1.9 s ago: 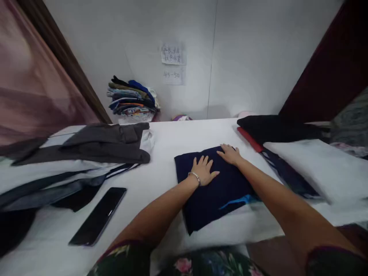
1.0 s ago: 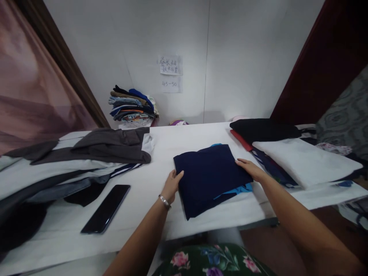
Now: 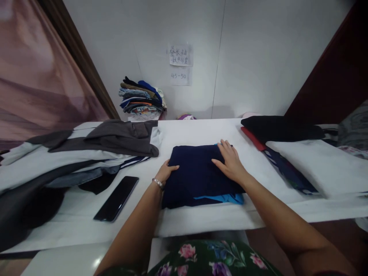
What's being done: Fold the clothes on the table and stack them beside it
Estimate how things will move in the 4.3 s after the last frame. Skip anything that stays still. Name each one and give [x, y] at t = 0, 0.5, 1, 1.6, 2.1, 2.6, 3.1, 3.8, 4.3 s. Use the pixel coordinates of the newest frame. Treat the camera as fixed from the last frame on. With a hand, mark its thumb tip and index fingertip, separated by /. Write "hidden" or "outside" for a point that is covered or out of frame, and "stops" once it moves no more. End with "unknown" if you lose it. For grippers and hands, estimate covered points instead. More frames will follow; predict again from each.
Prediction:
right hand: [214, 159]/[217, 143] [212, 158]/[216, 152] [216, 150]/[217, 148] [214, 148]/[218, 149] [229, 161]/[226, 157] [234, 198]/[229, 180] [235, 191]/[230, 186] [214, 170]/[216, 157] [214, 160]/[219, 153]

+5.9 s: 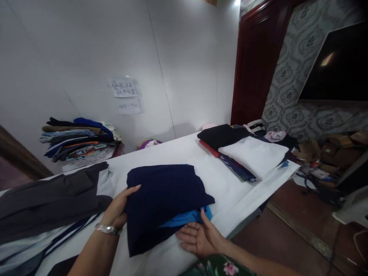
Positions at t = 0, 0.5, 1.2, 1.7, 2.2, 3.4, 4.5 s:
navy garment with light blue trim: [164, 201] [167, 208] [168, 213] [167, 219] [163, 211] [182, 205] [185, 206]
left hand: [142, 190]/[142, 189] [139, 202]/[137, 197] [136, 220]/[135, 216] [135, 216]/[139, 219] [137, 216]/[139, 215] unknown
right hand: [196, 223]/[181, 232] [222, 200]/[220, 210] [205, 186]/[200, 191] [194, 186]/[193, 191] [190, 186]/[188, 186] [182, 182]/[186, 171] [187, 171]/[187, 173]

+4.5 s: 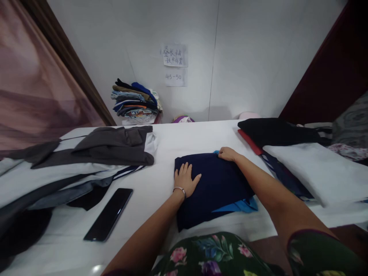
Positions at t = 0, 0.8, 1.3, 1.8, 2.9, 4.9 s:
navy garment with light blue trim: [212, 187] [213, 184] [213, 184] [213, 184] [213, 184] [204, 181]
left hand: [199, 174]/[191, 165] [200, 174]/[191, 165] [198, 171]/[191, 163] [203, 216]/[204, 198] [182, 203]/[182, 187] unknown
right hand: [220, 156]/[219, 157] [216, 158]/[215, 149] [237, 176]/[234, 168] [236, 206]/[230, 191] [235, 196]/[225, 185] [235, 166]/[238, 161]

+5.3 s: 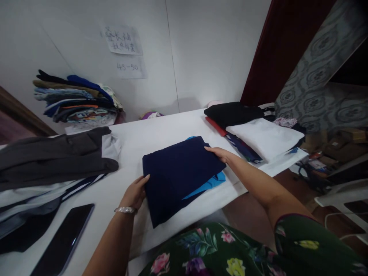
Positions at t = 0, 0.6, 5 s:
navy garment with light blue trim: [180, 173] [179, 178] [266, 133]
left hand: [151, 175]/[152, 174] [158, 175]/[156, 172] [223, 170]/[219, 172]
right hand: [205, 149]/[202, 156] [204, 156]/[201, 157] [286, 124]/[284, 124]

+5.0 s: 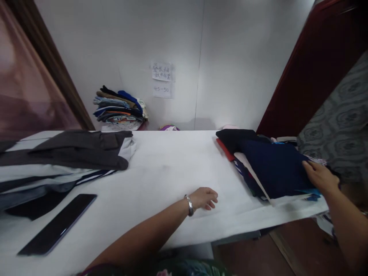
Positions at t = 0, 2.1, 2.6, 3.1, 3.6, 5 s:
navy garment with light blue trim: [279, 167] hidden hidden hidden hidden [269, 163]
grey and white hoodie: [60, 156] [30, 161] [30, 158] [43, 152] [145, 166] [150, 169]
left hand: [220, 196]/[217, 198] [98, 154]/[98, 156] [98, 154]/[97, 156] [125, 125]/[129, 126] [201, 155]/[202, 156] [141, 162]/[137, 159]
right hand: [302, 162]/[301, 161] [185, 205]/[184, 191] [185, 204]/[179, 193] [182, 204]/[178, 194] [195, 185]/[198, 173] [210, 174]/[209, 168]

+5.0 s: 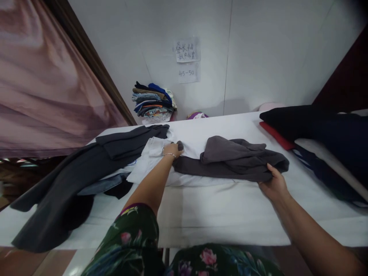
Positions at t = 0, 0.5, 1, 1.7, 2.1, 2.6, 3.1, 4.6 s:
grey and white hoodie: [201, 161] [205, 159] [203, 159] [204, 155] [203, 157] [206, 155] [210, 156] [216, 147]
left hand: [183, 151]/[178, 147] [172, 138]/[171, 138] [177, 129]/[175, 129] [169, 143]/[167, 144] [181, 160]/[179, 162] [216, 190]/[216, 193] [189, 149]/[185, 142] [192, 120]/[188, 116]
right hand: [266, 165]/[263, 158] [274, 162]/[268, 158] [257, 169]/[254, 153] [251, 114]/[253, 114] [239, 148]/[234, 137] [292, 139]/[288, 136] [289, 164]/[303, 158] [277, 133]/[290, 119]

